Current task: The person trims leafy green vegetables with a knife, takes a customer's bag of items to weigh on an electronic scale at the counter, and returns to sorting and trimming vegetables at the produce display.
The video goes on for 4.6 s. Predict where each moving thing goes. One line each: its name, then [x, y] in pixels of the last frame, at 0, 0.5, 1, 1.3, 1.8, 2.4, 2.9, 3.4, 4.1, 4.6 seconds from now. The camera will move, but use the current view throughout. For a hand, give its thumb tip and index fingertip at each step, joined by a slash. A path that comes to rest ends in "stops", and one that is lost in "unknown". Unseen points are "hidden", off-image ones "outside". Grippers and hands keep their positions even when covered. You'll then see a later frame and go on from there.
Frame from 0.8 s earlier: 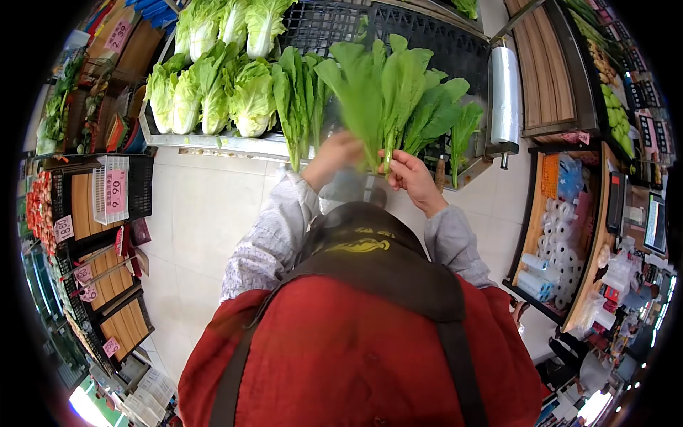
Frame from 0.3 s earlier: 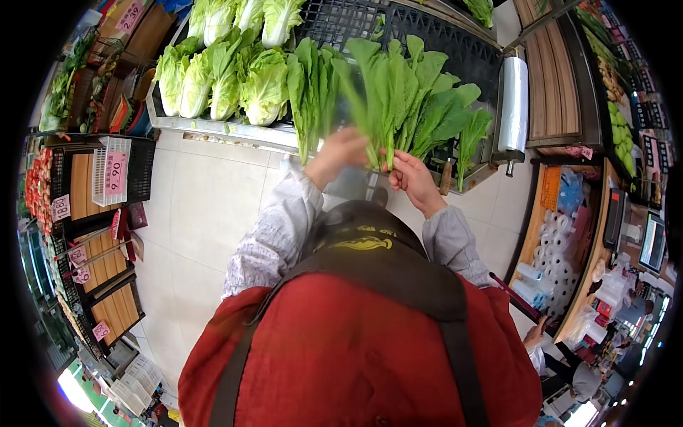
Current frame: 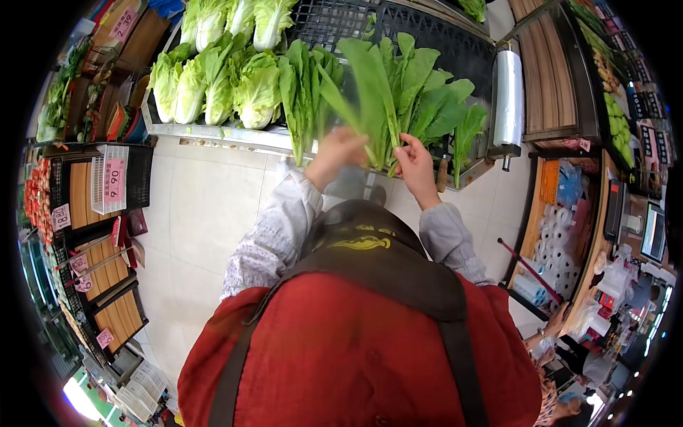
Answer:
small knife with wooden handle: [442, 168] [442, 168] [442, 168] hidden hidden hidden [438, 184] [344, 180] [321, 188] [316, 187]
leafy green choy sum stalk: [372, 101] [373, 97] [375, 104] [372, 103] [372, 103] [382, 94] [372, 102] [316, 107] [303, 114] [302, 114]
single green leaf: [336, 101] [333, 91] [294, 191] [299, 200] hidden hidden hidden hidden hidden hidden
left hand: [366, 137]/[360, 139] [378, 146]/[372, 145] [371, 181]/[375, 170] [374, 180]/[374, 173] [364, 178]/[360, 174] [404, 170]/[409, 160] [348, 159]/[353, 164] [325, 180]/[331, 176] [311, 190]/[313, 186] [307, 186]/[310, 187]
right hand: [397, 150]/[401, 137] [387, 168]/[387, 161] [408, 166]/[414, 158] [444, 166]/[448, 163] [437, 165]/[447, 162] [426, 163]/[441, 159] [434, 177]/[430, 167] [349, 190]/[342, 168] [323, 197]/[319, 177] [318, 193]/[316, 177]

